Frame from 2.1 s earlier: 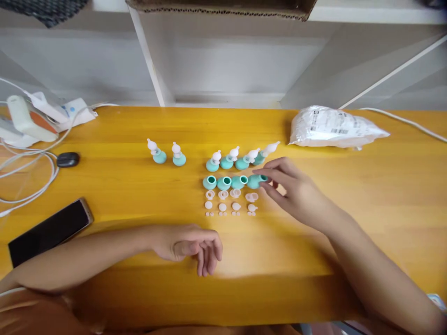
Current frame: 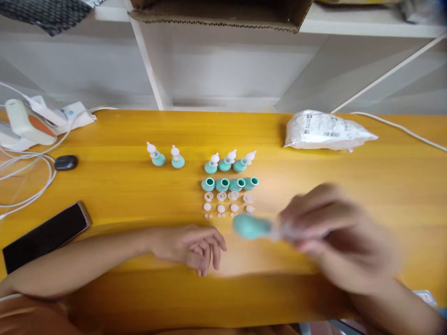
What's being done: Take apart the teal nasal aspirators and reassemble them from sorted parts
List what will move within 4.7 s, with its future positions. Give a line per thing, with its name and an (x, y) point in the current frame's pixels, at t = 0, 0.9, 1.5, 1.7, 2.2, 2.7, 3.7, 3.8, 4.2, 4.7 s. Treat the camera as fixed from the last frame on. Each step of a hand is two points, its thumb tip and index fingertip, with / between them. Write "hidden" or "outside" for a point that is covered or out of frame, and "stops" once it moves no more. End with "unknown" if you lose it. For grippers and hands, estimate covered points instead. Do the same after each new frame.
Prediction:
teal aspirator bulb: (250, 226) (191, 238) (192, 238) (192, 239) (196, 243) (198, 276) (192, 235) (191, 233) (189, 232) (189, 239)
white aspirator nozzle tip: (297, 230) (213, 245) (213, 246) (214, 247) (215, 249) (210, 286) (210, 249) (209, 246) (205, 245) (200, 260)
clear aspirator chamber: (277, 228) (195, 236) (198, 234) (198, 236) (203, 239) (204, 279) (197, 231) (196, 228) (193, 226) (194, 231)
left hand: (207, 272)/(223, 255) (216, 254)/(214, 240) (215, 254)/(210, 244) (216, 255)/(212, 245) (215, 257)/(212, 248) (209, 295)/(209, 290) (212, 263)/(211, 247) (213, 260)/(210, 244) (209, 260)/(204, 238) (201, 284)/(211, 236)
right hand: (283, 230)/(281, 225) (215, 248)/(220, 242) (228, 248)/(218, 243) (227, 251)/(219, 248) (273, 214)/(275, 225) (222, 217)/(220, 227) (223, 243)/(221, 252) (223, 246)/(222, 255) (216, 253)/(208, 252) (212, 258)/(203, 267)

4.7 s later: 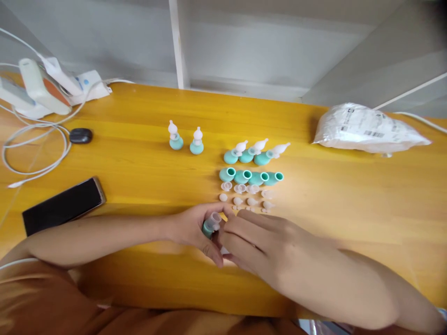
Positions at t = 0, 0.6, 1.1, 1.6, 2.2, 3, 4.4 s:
teal aspirator bulb: (208, 227) (200, 257) (201, 255) (201, 246) (195, 240) (198, 237) (209, 258)
white aspirator nozzle tip: (225, 250) (212, 197) stops
clear aspirator chamber: (215, 220) (211, 261) (212, 259) (213, 246) (212, 224) (213, 219) (220, 255)
left hand: (226, 275)/(231, 227) (189, 322)/(227, 291) (196, 311)/(220, 285) (202, 302)/(209, 267) (215, 265)/(232, 234) (219, 259)/(216, 244) (204, 289)/(213, 268)
right hand: (234, 250)/(223, 257) (220, 196)/(215, 203) (214, 196)/(218, 204) (219, 258)/(215, 243) (228, 251)/(221, 251) (230, 238)/(223, 236) (223, 240)/(223, 234)

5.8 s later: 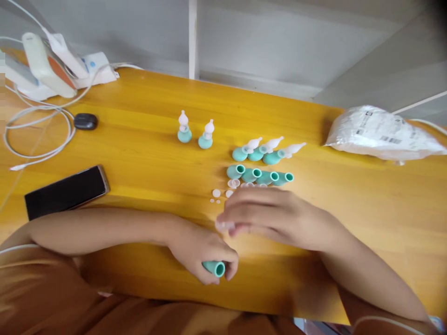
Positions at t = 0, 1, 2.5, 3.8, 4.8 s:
teal aspirator bulb: (214, 268) (215, 258) (218, 171) stops
clear aspirator chamber: (225, 225) (217, 182) stops
teal aspirator bulb: (272, 158) (272, 158) (272, 158) (237, 269) (239, 247)
white aspirator nozzle tip: (295, 148) (295, 148) (295, 148) (246, 248) (251, 213)
clear aspirator chamber: (284, 154) (284, 154) (284, 154) hidden (240, 224)
left hand: (215, 288)/(224, 284) (206, 288)/(228, 270) (207, 300)/(234, 262) (231, 288)/(233, 264) (244, 242)/(240, 251)
right hand: (233, 230)/(218, 232) (223, 183)/(215, 185) (223, 170)/(220, 172) (238, 264)/(231, 259) (259, 242)/(249, 234)

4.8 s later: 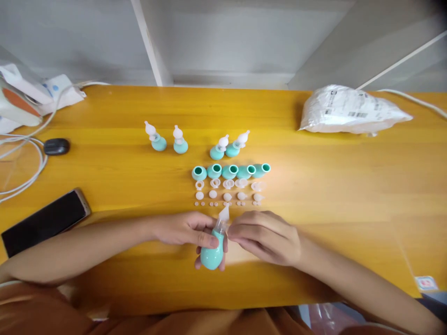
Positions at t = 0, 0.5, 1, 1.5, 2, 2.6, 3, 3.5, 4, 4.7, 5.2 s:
teal aspirator bulb: (212, 252) (215, 256) (216, 254) (209, 255) (201, 242) (201, 237) (204, 231) (206, 235) (207, 237) (207, 235) (212, 246)
white aspirator nozzle tip: (224, 215) (228, 219) (228, 218) (240, 235) (228, 236) (220, 248) (220, 246) (222, 248) (221, 249) (220, 248) hidden
clear aspirator chamber: (220, 226) (223, 228) (223, 228) (227, 239) (202, 245) (199, 235) (205, 229) (207, 234) (208, 234) (209, 233) (214, 241)
tiny translucent valve: hidden (276, 203) (268, 199) stops
tiny translucent valve: hidden hidden hidden hidden hidden hidden hidden (226, 251) (277, 198) stops
left hand: (221, 244)/(224, 253) (222, 251)/(223, 258) (223, 249)/(222, 256) (224, 256)/(222, 260) (210, 250)/(220, 243) (226, 264)/(223, 245) (226, 265)/(214, 234) (226, 265)/(211, 240) (225, 264)/(211, 241) (226, 264)/(211, 239) (232, 267)/(212, 243)
right hand: (238, 242)/(225, 236) (282, 203)/(279, 206) (275, 200)/(269, 201) (243, 243)/(233, 234) (232, 226)/(225, 231) (222, 237)/(221, 241) (232, 249)/(220, 241) (234, 259)/(228, 254) (281, 196)/(277, 204) (288, 197)/(285, 202) (225, 270)/(219, 261)

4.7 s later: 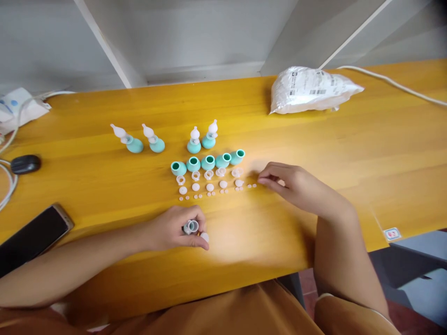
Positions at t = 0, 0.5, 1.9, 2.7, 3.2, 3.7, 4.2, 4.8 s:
teal aspirator bulb: (189, 227) (192, 236) (192, 241) (197, 241) (202, 246) (204, 250) (201, 243) (200, 243)
white aspirator nozzle tip: (205, 237) hidden (252, 180) stops
clear aspirator chamber: (193, 225) (198, 231) (199, 237) (212, 232) (216, 249) (219, 240) (258, 164) (254, 169)
left hand: (211, 250)/(197, 231) (216, 253)/(198, 234) (213, 271)/(199, 238) (211, 245)/(209, 228) (213, 266)/(211, 238) (211, 259)/(211, 242) (211, 257)/(208, 236) (209, 258)/(210, 238)
right hand: (263, 180)/(262, 185) (210, 256)/(203, 249) (259, 181)/(247, 181) (219, 239)/(205, 226) (224, 261)/(211, 249) (232, 245)/(218, 239) (265, 166)/(254, 165) (261, 169)/(245, 163)

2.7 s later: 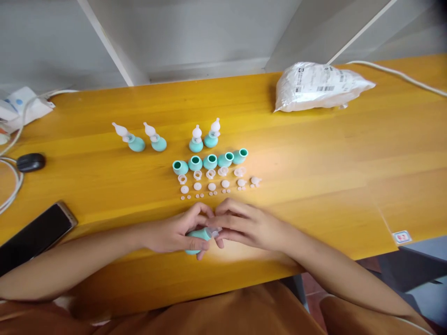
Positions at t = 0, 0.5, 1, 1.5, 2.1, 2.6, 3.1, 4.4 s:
teal aspirator bulb: (198, 241) (202, 246) (204, 250) (202, 243) stops
clear aspirator chamber: (213, 232) (217, 249) (220, 240) (261, 163) (256, 168) stops
left hand: (212, 245)/(210, 227) (213, 267)/(212, 238) (212, 259)/(211, 242) (212, 257)/(209, 236) (210, 258)/(211, 238) (210, 257)/(211, 238) (211, 258)/(211, 239) (211, 263)/(207, 228)
right hand: (220, 239)/(206, 225) (225, 262)/(212, 249) (233, 246)/(218, 239) (267, 165)/(256, 164) (263, 168)/(247, 162) (268, 163)/(251, 160) (260, 175)/(255, 165) (211, 254)/(204, 240)

